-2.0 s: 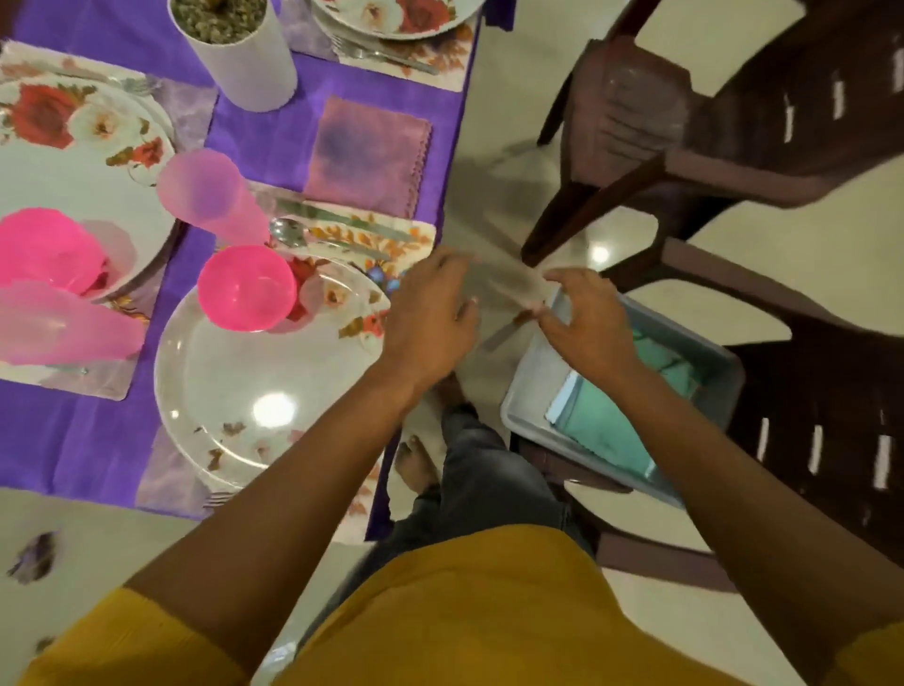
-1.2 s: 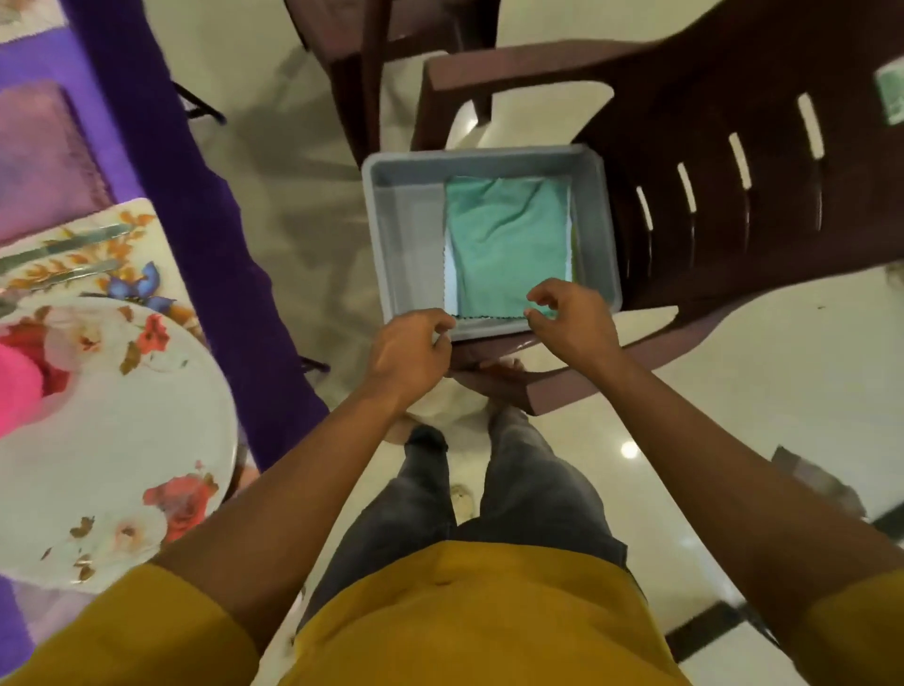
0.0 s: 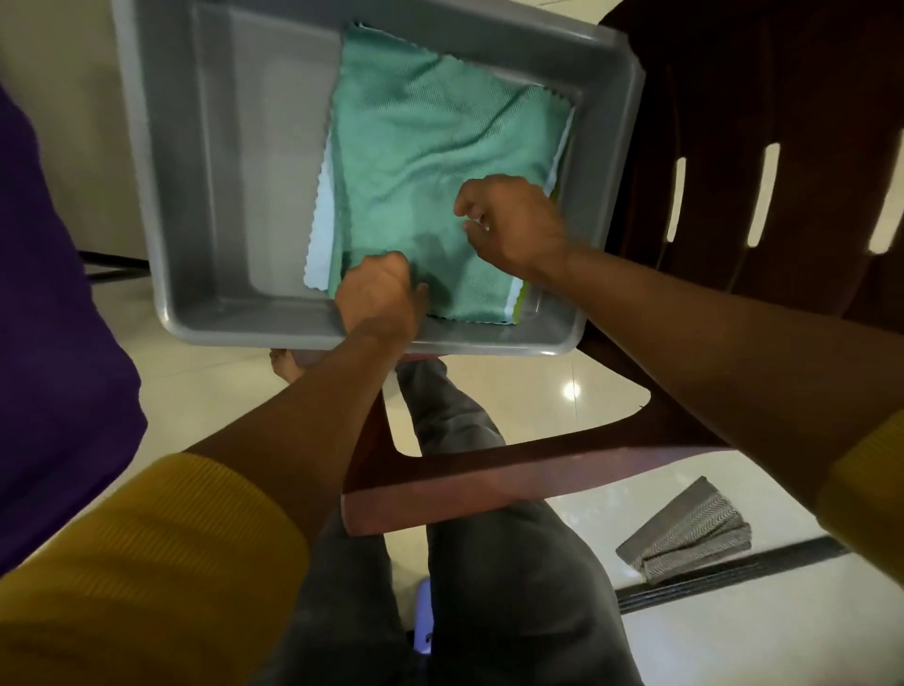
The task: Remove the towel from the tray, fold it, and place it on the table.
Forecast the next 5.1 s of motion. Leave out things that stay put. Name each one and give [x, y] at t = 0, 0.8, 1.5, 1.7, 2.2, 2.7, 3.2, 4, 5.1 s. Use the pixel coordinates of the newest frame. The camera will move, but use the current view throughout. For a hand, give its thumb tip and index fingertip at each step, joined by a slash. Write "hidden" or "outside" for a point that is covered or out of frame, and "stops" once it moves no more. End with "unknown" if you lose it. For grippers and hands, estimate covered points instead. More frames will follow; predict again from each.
teal green towel: [441, 177] [437, 182] [433, 212] [408, 229] outside hidden hidden hidden hidden
left hand: [426, 280]/[401, 286] [429, 292]/[422, 302] [342, 319]/[327, 329] [213, 335]/[217, 332] unknown
right hand: [466, 227]/[459, 217] [478, 225]/[441, 214] [540, 157]/[528, 156] [591, 146]/[565, 150] unknown

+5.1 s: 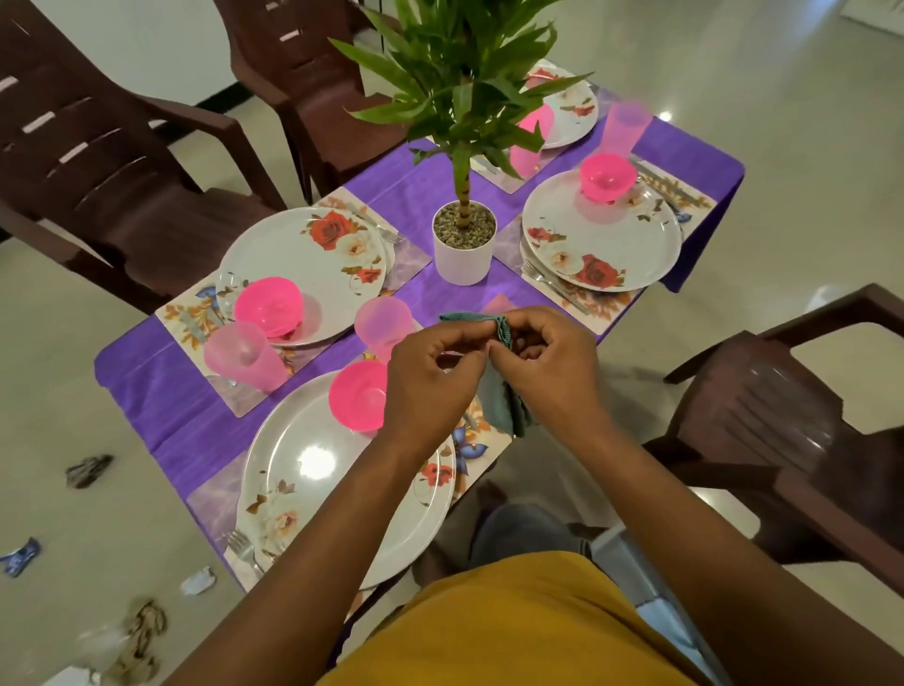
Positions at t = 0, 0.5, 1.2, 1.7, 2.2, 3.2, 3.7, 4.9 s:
teal green towel: [499, 382] [566, 304] [647, 202] [641, 203] [661, 172] [737, 76] [728, 134] [693, 157]
left hand: [473, 348]/[492, 318] [550, 295]/[544, 267] [586, 199]/[589, 209] [631, 133]/[616, 155] [649, 126]/[629, 158] [736, 66]/[680, 58] [721, 149]/[696, 124] [698, 177]/[664, 149]
right hand: [489, 340]/[494, 325] [563, 270]/[558, 269] [668, 158]/[667, 156] [684, 160]/[657, 191] [663, 130]/[652, 139] [742, 46]/[732, 40] [749, 120]/[713, 113] [711, 154]/[679, 131]

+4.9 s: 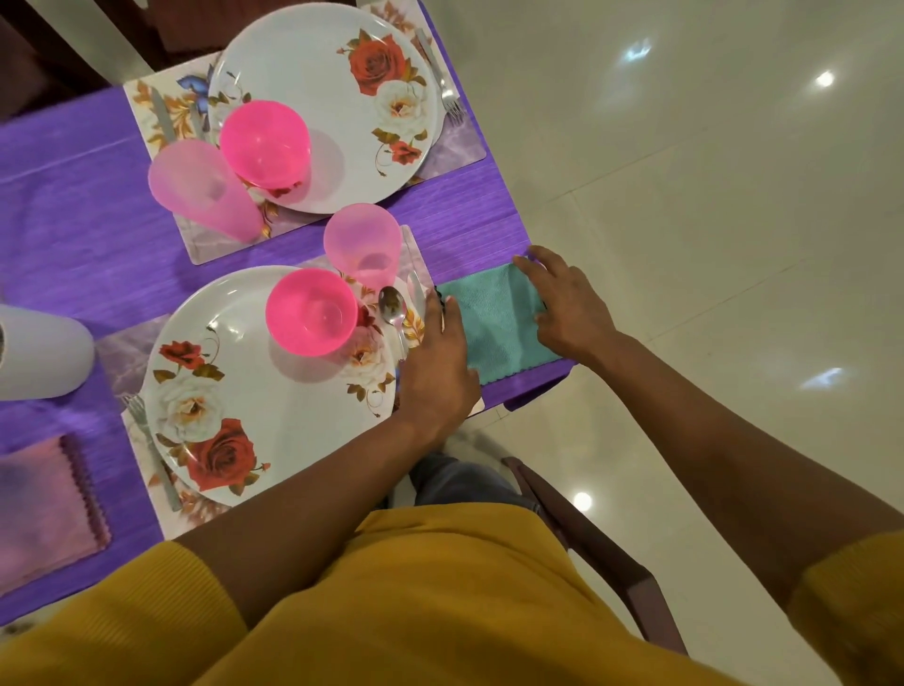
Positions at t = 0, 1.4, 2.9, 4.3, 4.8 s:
left hand: [472, 365]/[449, 296] [474, 348]/[462, 302] outside outside outside
right hand: [542, 322]/[520, 261] [488, 329]/[487, 291] outside outside outside

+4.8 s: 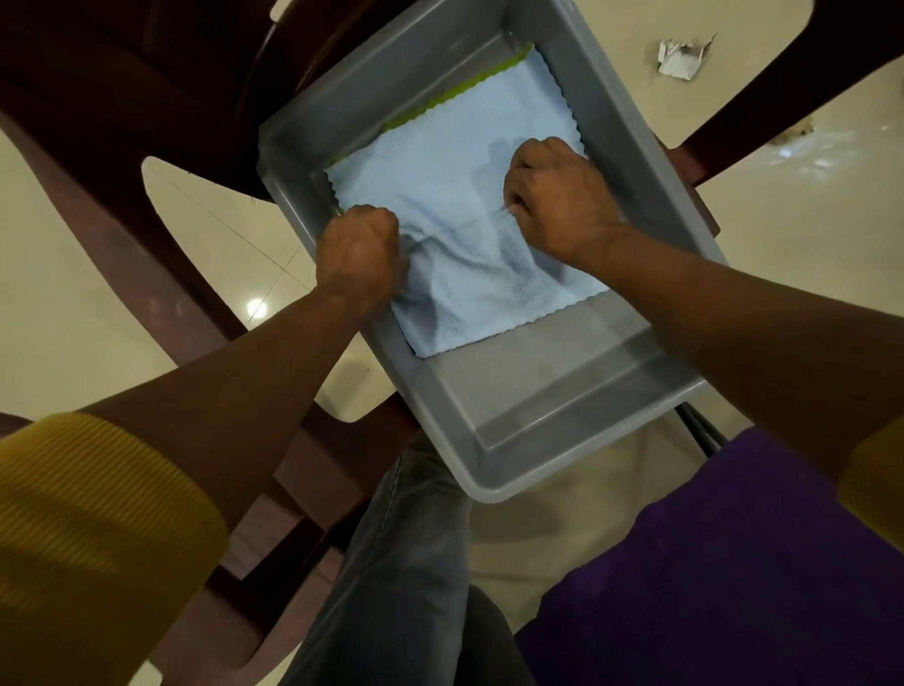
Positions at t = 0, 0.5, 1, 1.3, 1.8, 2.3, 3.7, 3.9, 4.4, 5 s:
light blue towel: [463, 205] [491, 230] [535, 303] [753, 399] hidden hidden hidden hidden hidden outside
left hand: [400, 240]/[384, 240] [425, 277]/[408, 271] [444, 280]/[434, 284] [480, 257]/[480, 265] outside outside outside outside outside outside
right hand: [522, 202]/[518, 201] [478, 257]/[452, 239] [632, 309]/[635, 310] outside unknown

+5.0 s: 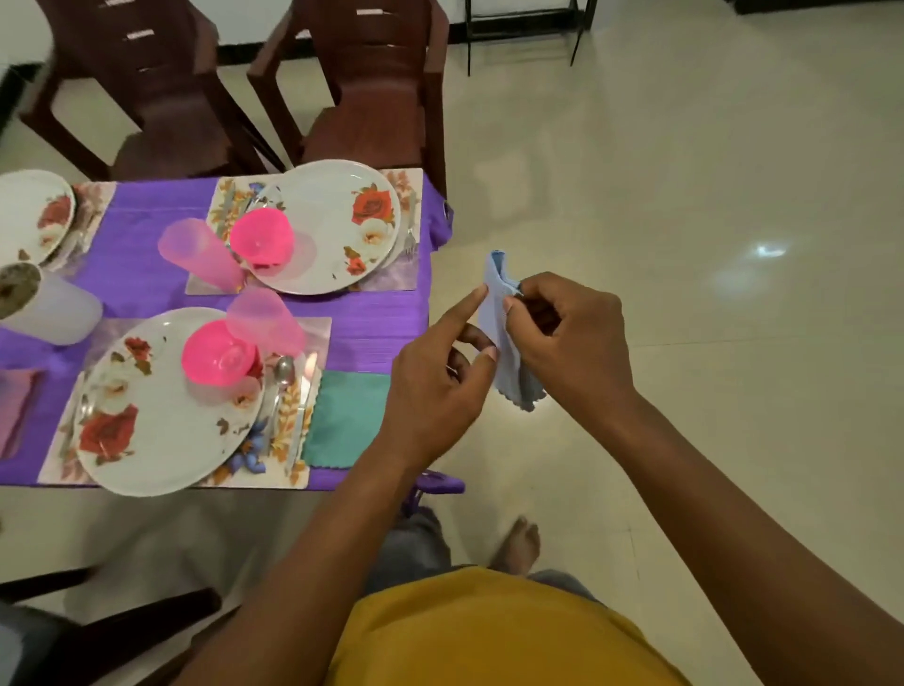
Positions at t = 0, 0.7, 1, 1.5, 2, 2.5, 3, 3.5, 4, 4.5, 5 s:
light blue towel: [506, 337] [618, 261] [608, 187] [579, 90] [523, 24] [400, 6] [315, 15] [255, 29] [215, 59] [190, 127] [182, 201]
left hand: [486, 347]/[478, 285] [586, 228]/[587, 214] [563, 178]/[562, 164] [537, 92]/[536, 86] [485, 20]/[476, 10] outside outside [225, 15]/[245, 23] [199, 65]/[198, 46] [214, 120]/[175, 149] [207, 179]/[185, 213]
right hand: [515, 293]/[515, 310] [629, 209]/[617, 194] [639, 128]/[627, 114] [618, 46]/[613, 36] outside outside outside/[309, 15] outside/[235, 12] [165, 26]/[175, 48] [157, 107]/[123, 116] [153, 177]/[142, 204]

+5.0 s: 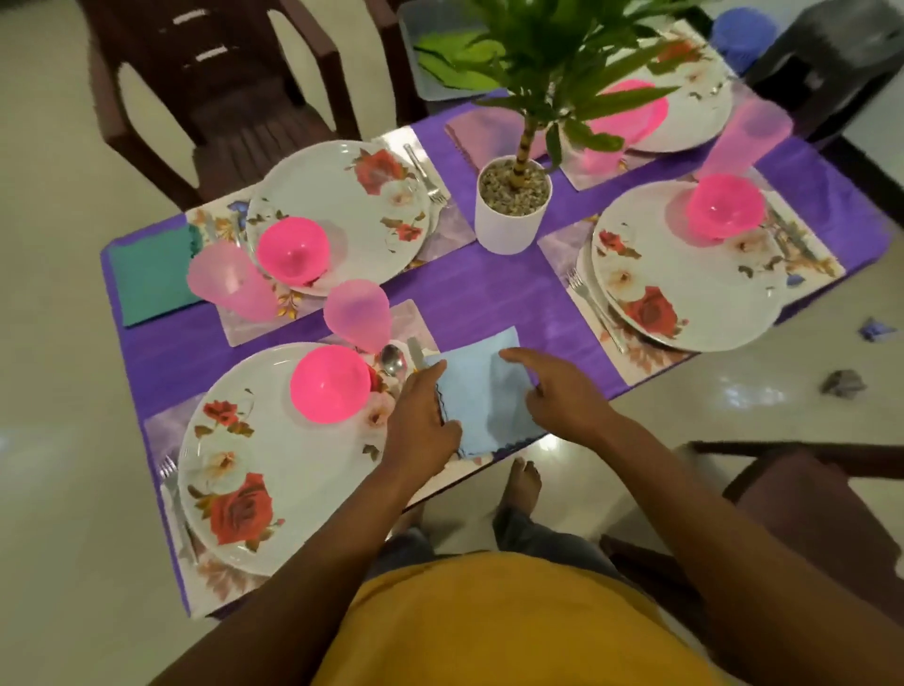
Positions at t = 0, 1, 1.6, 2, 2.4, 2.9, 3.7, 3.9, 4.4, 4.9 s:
light blue towel: [487, 392] [493, 375] [486, 375] [487, 375] [479, 374] [479, 374] [479, 374] [479, 374] hidden hidden
left hand: [453, 425]/[440, 366] [482, 407]/[450, 351] [482, 417]/[466, 348] [493, 408]/[471, 347] [565, 356]/[568, 340] [773, 265]/[780, 252] [881, 161]/[889, 155] [900, 138]/outside outside outside
right hand: [526, 392]/[511, 353] [531, 379]/[512, 324] [516, 399]/[490, 339] [519, 396]/[496, 339] [610, 331]/[598, 317] [846, 250]/[835, 249] outside outside outside outside

